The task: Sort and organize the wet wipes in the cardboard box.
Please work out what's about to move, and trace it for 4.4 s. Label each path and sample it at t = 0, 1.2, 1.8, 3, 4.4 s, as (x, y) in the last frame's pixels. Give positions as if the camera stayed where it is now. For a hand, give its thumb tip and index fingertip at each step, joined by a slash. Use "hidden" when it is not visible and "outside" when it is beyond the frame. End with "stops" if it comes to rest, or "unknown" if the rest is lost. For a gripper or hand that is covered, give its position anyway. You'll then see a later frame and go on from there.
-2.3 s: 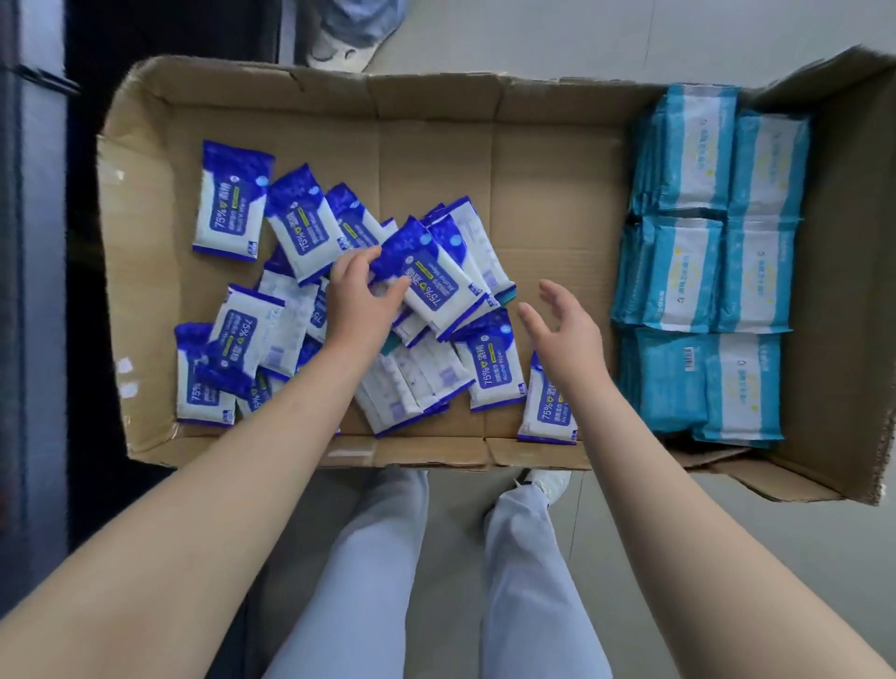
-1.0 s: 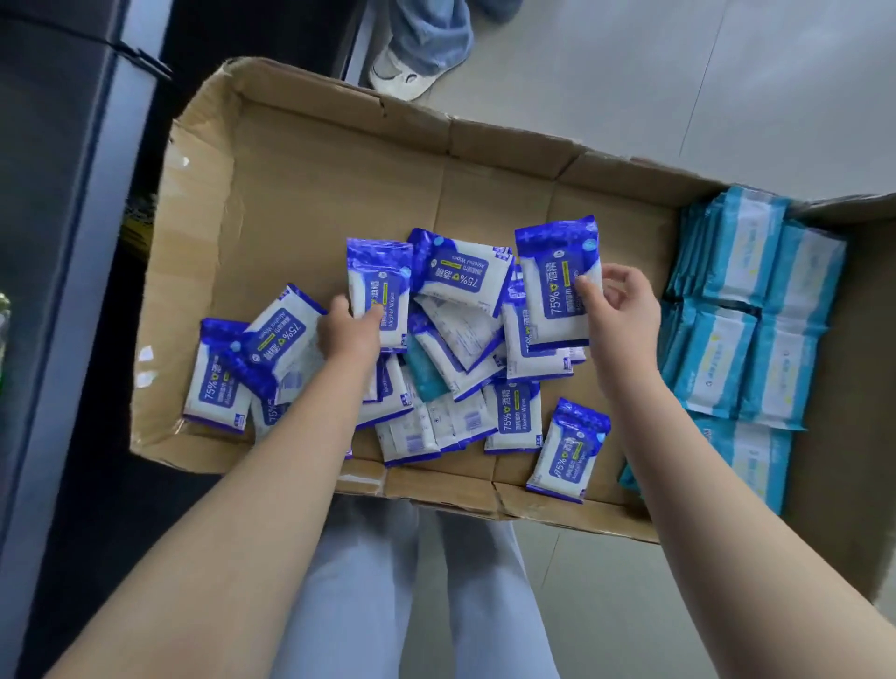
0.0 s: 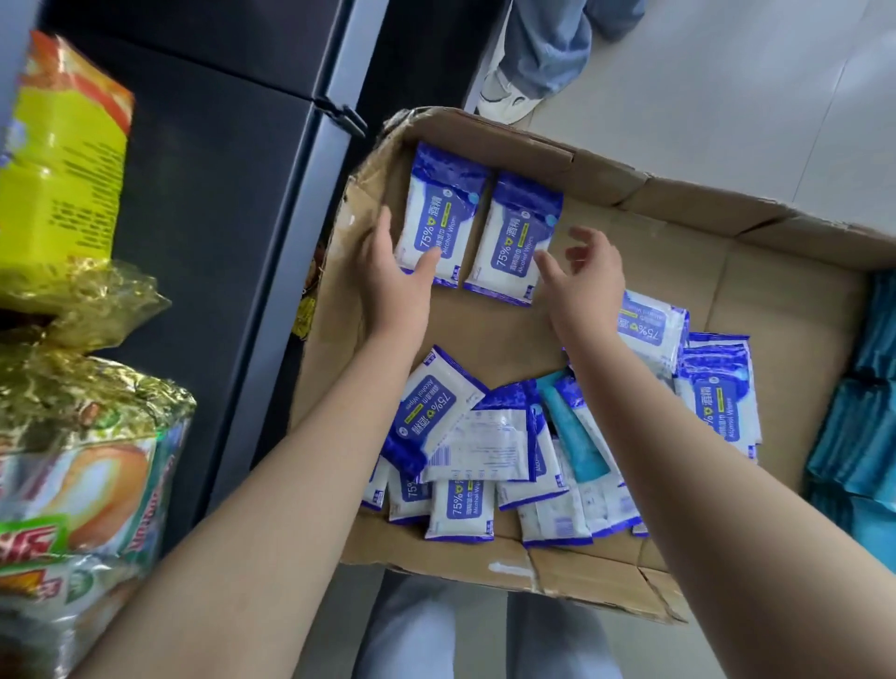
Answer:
blue and white wipes pack: (441, 213) (447, 195) hidden hidden hidden
blue and white wipes pack: (647, 330) (577, 279) (514, 234) (524, 237) hidden
blue and white wipes pack: (430, 406) (439, 296) (437, 213) (445, 210) hidden
blue and white wipes pack: (477, 442) (477, 442) (477, 442) (443, 329) (433, 212)
blue and white wipes pack: (717, 406) (717, 406) (717, 406) (610, 315) (511, 228)
left hand: (431, 249)/(384, 208) (430, 306)/(421, 276) (414, 214)/(397, 194) (425, 348)/(422, 333) (494, 410)/(459, 407)
right hand: (543, 248)/(568, 232) (578, 287)/(581, 286) (520, 230)/(543, 236) (616, 323)/(621, 309) (620, 356)/(641, 335)

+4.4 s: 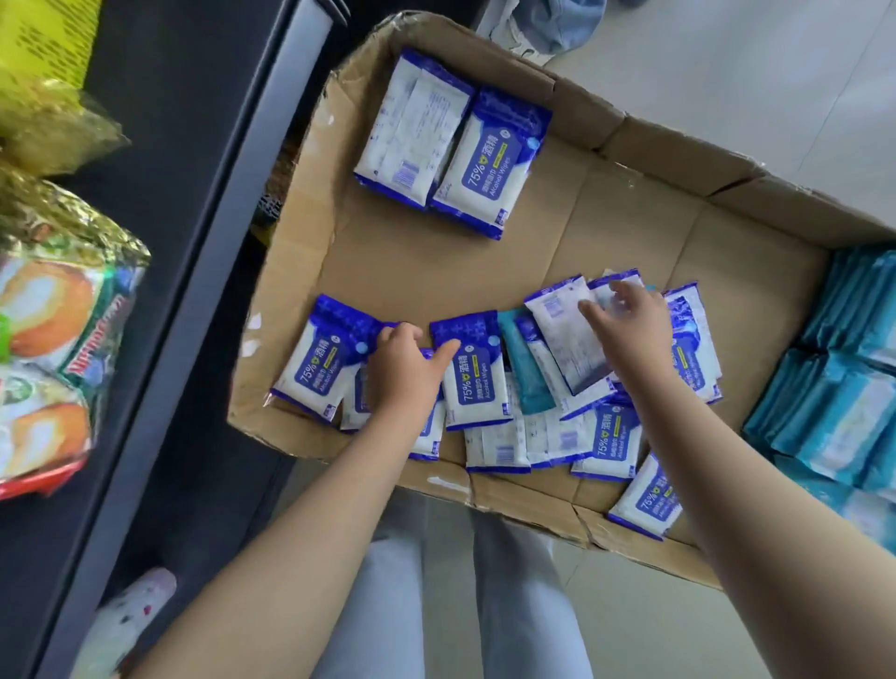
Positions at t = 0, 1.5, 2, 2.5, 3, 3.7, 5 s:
blue and white wipes pack: (424, 413) (426, 117) (419, 126) stops
blue and white wipes pack: (571, 333) (502, 161) stops
blue and white wipes pack: (325, 357) (325, 357) (325, 357) (338, 366) (355, 375) (366, 264) (368, 268)
blue and white wipes pack: (361, 396) (361, 396) (361, 396) (361, 396) (361, 396) (361, 396) (384, 378)
blue and white wipes pack: (472, 370) (472, 370) (472, 370) (472, 370) (422, 418) (441, 305) (452, 292)
blue and white wipes pack: (557, 381) (557, 381) (557, 381) (557, 381) (557, 381) (557, 381) (534, 378)
left hand: (452, 336)/(421, 333) (399, 113)/(391, 87) (388, 148)/(381, 127) (364, 354)/(303, 319) (342, 369)/(333, 350) (346, 255)/(333, 238) (378, 388)/(350, 376)
right hand: (580, 299)/(604, 285) (512, 176)/(531, 170) (536, 173)/(558, 190) (467, 400)/(490, 421) (463, 397)/(475, 389) (476, 299)/(486, 292) (538, 386)/(548, 379)

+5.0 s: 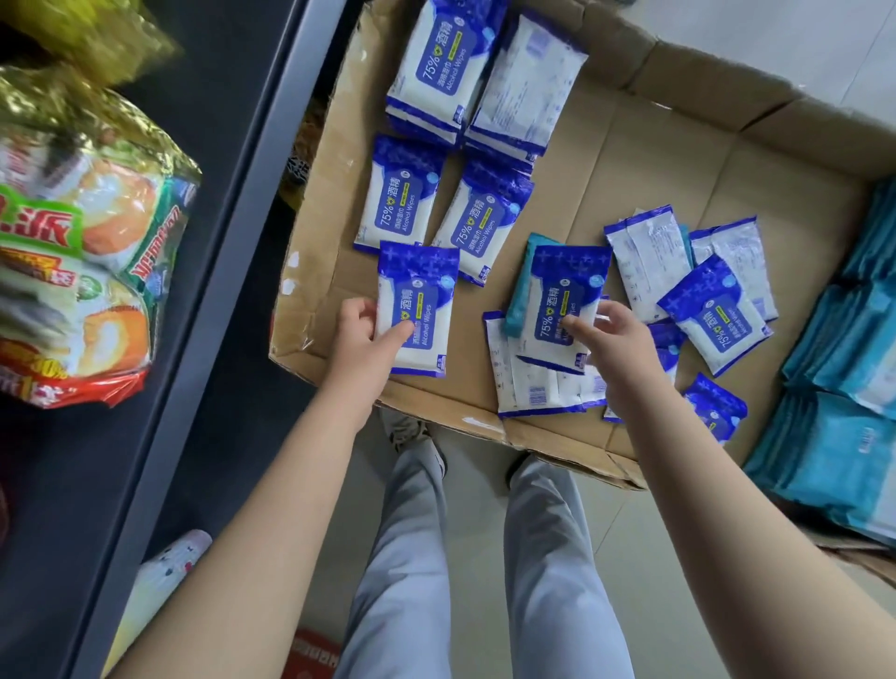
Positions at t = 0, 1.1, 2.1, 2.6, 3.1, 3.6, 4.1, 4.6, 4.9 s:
blue and white wipes pack: (416, 308) (403, 185) (427, 191) (427, 191) hidden hidden hidden hidden hidden
blue and white wipes pack: (564, 308) (479, 218) (467, 214) (467, 214) (467, 214) hidden hidden hidden hidden
blue and white wipes pack: (648, 260) (648, 260) (622, 262) (584, 258) (394, 199) (407, 191) (399, 188) stops
blue and white wipes pack: (714, 314) (714, 314) (721, 314) (716, 295) (509, 236) (482, 213) stops
blue and white wipes pack: (664, 353) (664, 353) (664, 353) (664, 353) (664, 353) (664, 353) (664, 353) (664, 353) (649, 370)
blue and white wipes pack: (714, 407) (714, 407) (714, 407) (714, 407) (714, 407) (714, 407) (714, 407) (711, 425) (703, 427)
left hand: (410, 318)/(382, 307) (387, 195)/(363, 166) (645, 269)/(609, 261) (593, 256)/(589, 249) (378, 196)/(387, 188) (375, 175)/(367, 152) (518, 301)/(511, 275) (619, 347)/(607, 312) (650, 354)/(619, 305)
right hand: (568, 315)/(577, 311) (488, 226)/(517, 220) (733, 320)/(767, 314) (743, 294)/(742, 291) (514, 240)/(528, 236) (493, 205)/(518, 202) (650, 303)/(677, 292) (700, 411)/(740, 402) (698, 430)/(748, 422)

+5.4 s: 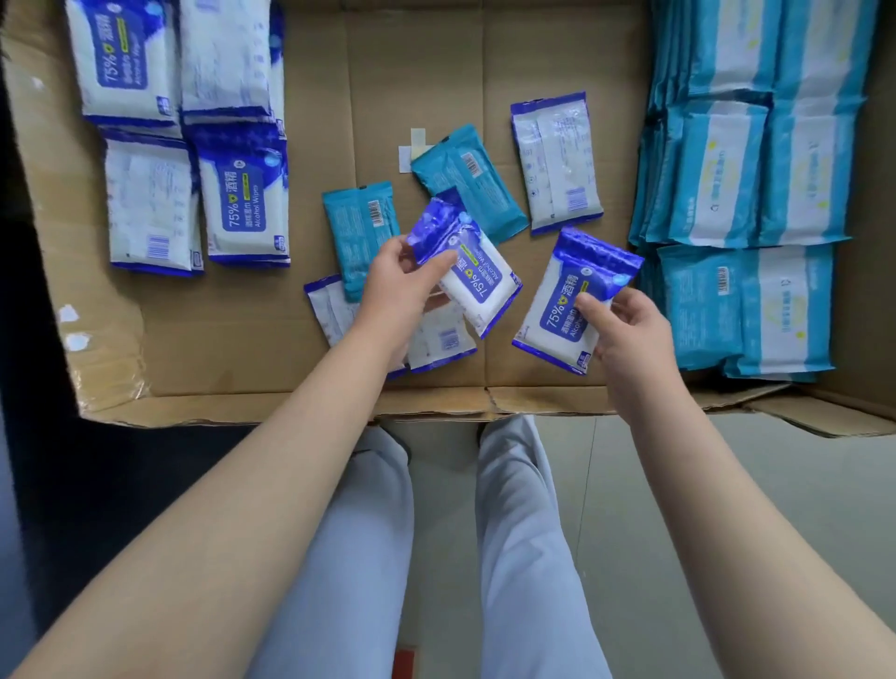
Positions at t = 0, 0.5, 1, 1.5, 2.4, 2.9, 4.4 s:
blue and white wipes pack: (465, 262) (198, 317) (192, 328) (181, 328) (181, 328) hidden hidden
blue and white wipes pack: (577, 300) (321, 297) (263, 329) (254, 324) (254, 324) (254, 324) hidden
blue and white wipes pack: (333, 311) (333, 311) (333, 311) (333, 311) (357, 323) (167, 338) (159, 333)
blue and white wipes pack: (438, 336) (438, 336) (438, 336) (438, 336) (429, 301) (303, 321) (254, 324)
blue and white wipes pack: hidden hidden hidden hidden hidden (361, 297) (392, 310)
left hand: (450, 252)/(434, 243) (159, 271)/(178, 286) (150, 293)/(163, 318) (197, 316)/(198, 303) (350, 319)/(343, 320) (153, 333)/(166, 319) (405, 309)/(352, 306)
right hand: (578, 295)/(587, 289) (335, 283)/(346, 291) (269, 311)/(280, 311) (347, 265)/(355, 244) (431, 304)/(445, 297) (293, 323)/(306, 310) (549, 187)/(593, 167)

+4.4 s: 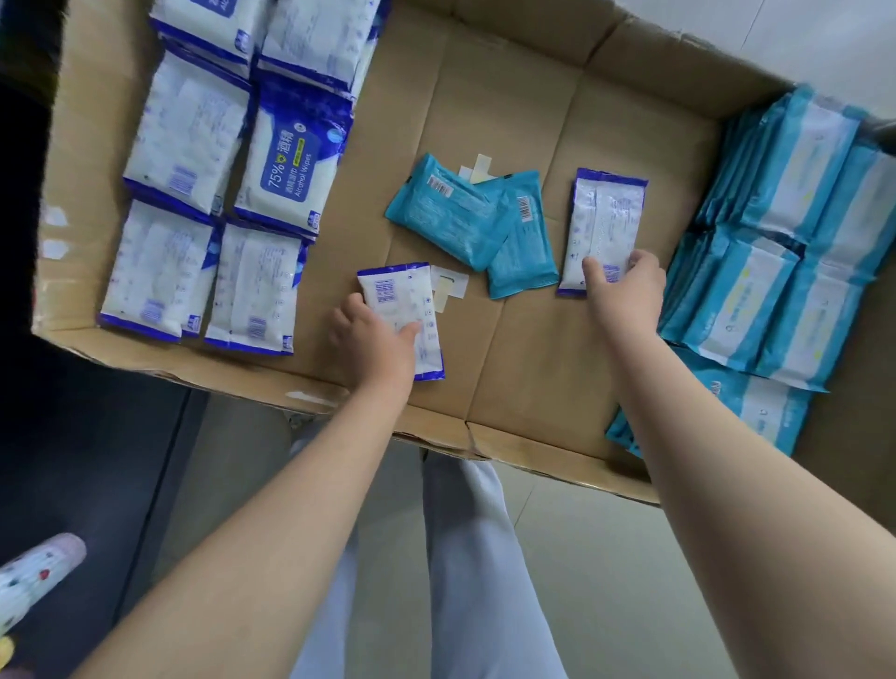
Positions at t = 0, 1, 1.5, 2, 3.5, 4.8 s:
blue and white wipes pack: (402, 319) (177, 277) (173, 264) (154, 275) (154, 275) (176, 263)
blue and white wipes pack: (603, 232) (276, 288) (259, 288) stops
teal wipes pack: (451, 211) (451, 211) (451, 211) (444, 208) (698, 420) hidden
teal wipes pack: (519, 238) (519, 238) (519, 238) (517, 236) (780, 422) hidden
left hand: (416, 323)/(363, 303) (124, 266)/(142, 248) (112, 235)/(104, 203) (405, 208)/(383, 212) (704, 410)/(700, 386) (168, 260)/(110, 220)
right hand: (591, 257)/(633, 252) (259, 320)/(280, 305) (303, 285)/(323, 296) (524, 230)/(550, 230) (822, 447)/(826, 436) (269, 290)/(300, 295)

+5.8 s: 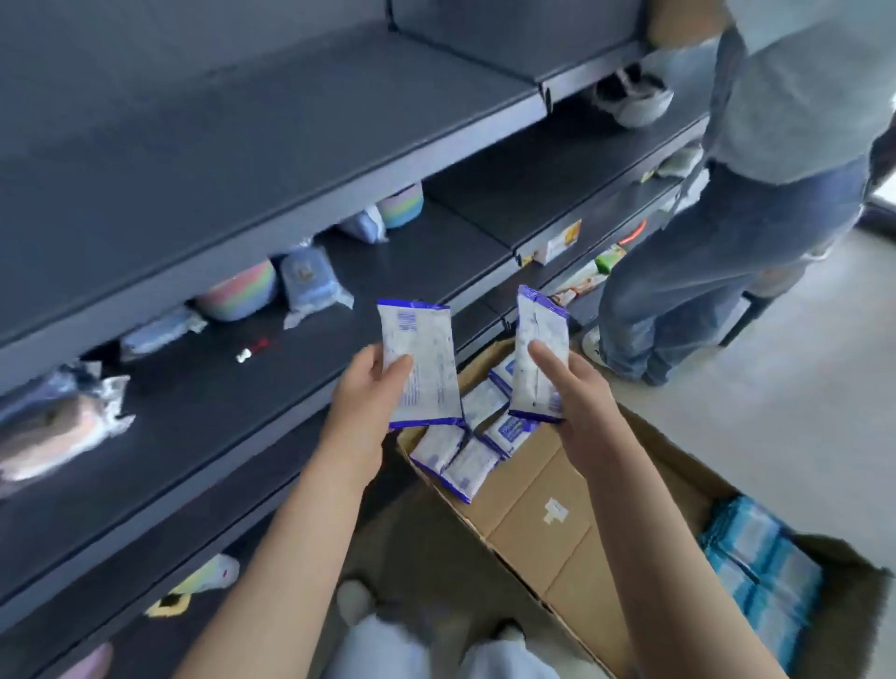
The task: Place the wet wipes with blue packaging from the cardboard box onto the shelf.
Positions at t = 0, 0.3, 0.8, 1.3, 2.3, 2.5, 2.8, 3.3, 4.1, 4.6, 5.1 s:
blue and white wipes pack: (419, 364) (183, 303) outside outside outside outside outside outside outside outside outside
blue and white wipes pack: (540, 356) (406, 247) outside outside outside outside outside outside outside outside outside
left hand: (407, 356)/(411, 344) (131, 310)/(137, 261) outside outside outside outside outside outside outside outside outside
right hand: (525, 346)/(524, 347) (374, 229)/(369, 256) outside outside outside outside outside outside outside outside outside

